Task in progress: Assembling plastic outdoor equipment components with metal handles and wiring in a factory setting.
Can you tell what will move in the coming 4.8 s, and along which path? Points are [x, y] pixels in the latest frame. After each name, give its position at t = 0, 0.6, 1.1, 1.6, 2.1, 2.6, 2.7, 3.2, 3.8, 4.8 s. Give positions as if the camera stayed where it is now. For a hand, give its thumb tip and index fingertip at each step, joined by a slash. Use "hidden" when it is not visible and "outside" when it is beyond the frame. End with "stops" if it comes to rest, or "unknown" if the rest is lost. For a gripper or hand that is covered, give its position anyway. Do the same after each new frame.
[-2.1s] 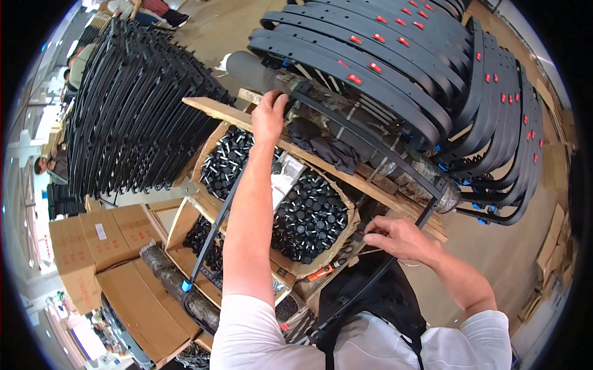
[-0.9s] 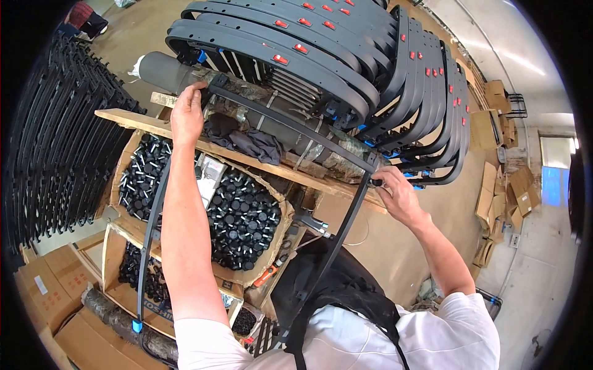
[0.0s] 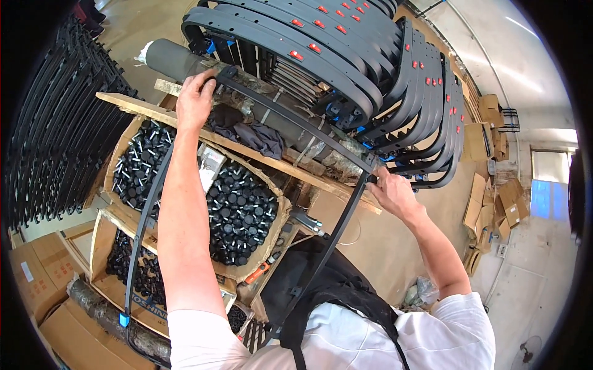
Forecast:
black threaded knob foot: hidden hidden hidden hidden hidden hidden hidden hidden [126, 197] [221, 320]
left hand: [213, 82]/[216, 72] [218, 82]/[215, 73] [216, 81]/[213, 72] [215, 85]/[212, 68] [161, 84]/[143, 81] [229, 79]/[212, 88] [233, 78]/[219, 84] [139, 161]/[137, 147] [129, 206]/[128, 203] [226, 325]/[219, 312]
right hand: [369, 185]/[380, 179] [369, 190]/[384, 176] [385, 185]/[384, 181] [369, 183]/[381, 176] [366, 177]/[381, 186] [371, 177]/[386, 180] [371, 177]/[384, 176] [326, 172]/[339, 170] [151, 129]/[154, 124] [134, 236]/[131, 220]

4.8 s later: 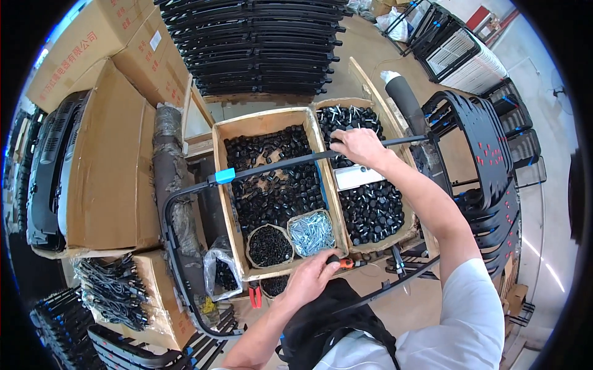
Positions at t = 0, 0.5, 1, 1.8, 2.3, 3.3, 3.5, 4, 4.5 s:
black threaded knob foot: [333, 260] [340, 295] [371, 299] [376, 297] [380, 294] [382, 294] [384, 294] [380, 293] [387, 290]
black threaded knob foot: [335, 142] [328, 136] [325, 132] [327, 143] [342, 142] [342, 140] [342, 138] [345, 138] [331, 139]
left hand: [337, 265]/[335, 253] [344, 301]/[340, 289] [372, 304]/[371, 293] [375, 301]/[376, 295] [383, 299]/[382, 292] [380, 298]/[385, 290] [387, 296]/[388, 290] [380, 297]/[382, 285] [392, 295]/[387, 290]
right hand: [335, 147]/[337, 139] [327, 136]/[336, 132] [321, 132]/[326, 125] [327, 140]/[342, 135] [343, 148]/[346, 136] [344, 137]/[344, 133] [348, 138]/[347, 134] stops

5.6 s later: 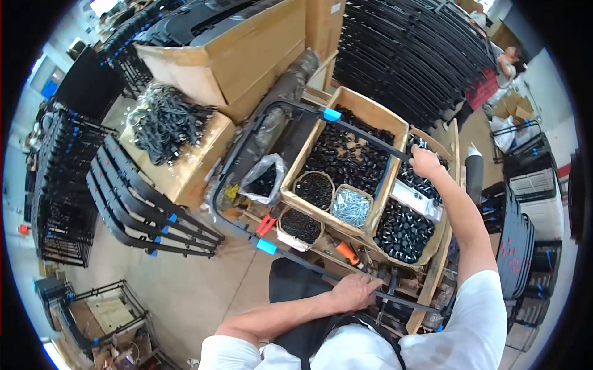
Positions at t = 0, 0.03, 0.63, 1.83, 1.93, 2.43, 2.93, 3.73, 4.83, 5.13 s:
black power cord with wire leads: hidden hidden hidden [164, 126] [163, 124] [137, 111] [149, 151] [291, 287] [244, 311] [241, 300]
left hand: [372, 297]/[379, 280] [372, 297]/[381, 278] [244, 177]/[243, 163] [168, 112]/[164, 123] [159, 113]/[156, 122] [130, 93]/[134, 93] [156, 147]/[171, 164] [285, 299]/[282, 314] [212, 292]/[232, 307] [213, 267]/[227, 265]
right hand: [409, 159]/[412, 153] [408, 159]/[412, 152] [367, 294]/[370, 280] [379, 295]/[380, 297] [378, 290]/[379, 291] [375, 290]/[378, 289] [362, 275]/[373, 277] [405, 197]/[400, 194] [249, 318]/[247, 328] [246, 304]/[249, 310]

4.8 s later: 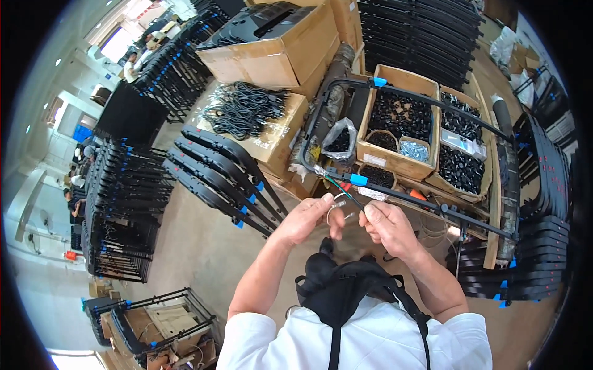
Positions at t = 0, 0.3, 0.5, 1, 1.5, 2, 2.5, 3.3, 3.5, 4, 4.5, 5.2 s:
black power cord with wire leads: [361, 209] [351, 216] [341, 218] [326, 215] [321, 218] [322, 214] [321, 215] [329, 208] [327, 209] [323, 207] stops
left hand: [331, 197]/[345, 219] [323, 188]/[334, 188] [314, 190]/[325, 190] [306, 193]/[314, 197] [312, 196]/[315, 200] [305, 194]/[311, 194] [308, 194]/[318, 195] [325, 188]/[328, 198] [325, 188]/[328, 197] [322, 188]/[326, 196] [307, 217]/[308, 211] [310, 219]/[315, 224]
right hand: [369, 208]/[365, 228] [357, 216]/[357, 230] [347, 217]/[347, 234] [334, 216]/[336, 230] [324, 216]/[326, 230] [326, 212]/[324, 223] [324, 213]/[321, 224] [328, 216]/[325, 227] [328, 215]/[323, 225] [323, 215]/[317, 224] [321, 200]/[314, 208] [330, 174]/[337, 182]

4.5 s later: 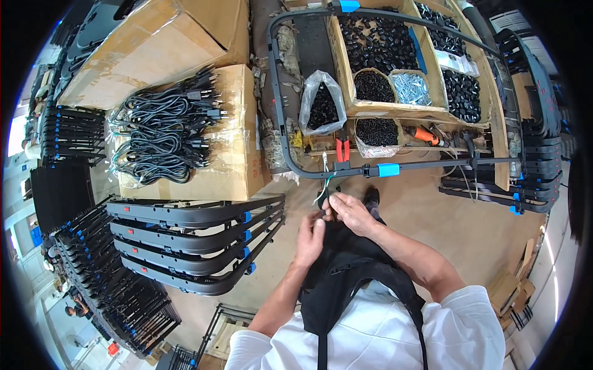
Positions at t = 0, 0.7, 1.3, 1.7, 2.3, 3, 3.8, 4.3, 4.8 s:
black power cord with wire leads: [327, 198] [328, 198] [320, 162] [315, 157] [322, 156] [330, 149] [325, 172] [324, 178] [329, 178]
small black strain relief clip: hidden hidden hidden hidden hidden [328, 97] [337, 181] [328, 182] [332, 183]
left hand: [321, 222]/[316, 211] [323, 220]/[330, 220] [325, 187]/[332, 186] [324, 183]/[329, 183] [329, 180]/[334, 182] [332, 177]/[338, 179] [325, 177]/[327, 178] [322, 175]/[323, 178] [325, 187]/[328, 190]
right hand: [330, 199]/[325, 210] [325, 160]/[335, 162] [314, 113]/[311, 124] [296, 124]/[308, 129] [321, 114]/[324, 113] [333, 107]/[331, 104] [346, 181]/[342, 181] [331, 176]/[327, 175] [335, 186]/[334, 182]

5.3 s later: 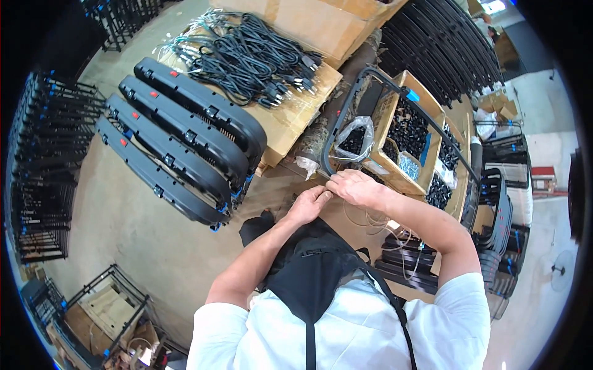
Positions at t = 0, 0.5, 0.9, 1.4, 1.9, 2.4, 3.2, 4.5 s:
black power cord with wire leads: [330, 190] [329, 193] [326, 194] [324, 194] [326, 195] [328, 190] [323, 184] [316, 190]
red-handled pliers: [343, 178] [343, 178] [343, 178] [343, 178] [343, 175] [335, 219] [339, 220] [331, 207]
left hand: [329, 194]/[328, 194] [328, 196]/[330, 198] [327, 196]/[328, 197] [319, 198]/[319, 199] [321, 201]/[321, 207] [325, 199]/[325, 205] [320, 192]/[322, 195] [351, 162]/[338, 161]
right hand: [339, 194]/[337, 190] [340, 193]/[337, 187] [336, 196]/[334, 189] [333, 216]/[334, 205] [330, 182]/[328, 189] [327, 238]/[335, 218] [325, 239]/[343, 207] [314, 222]/[327, 200]

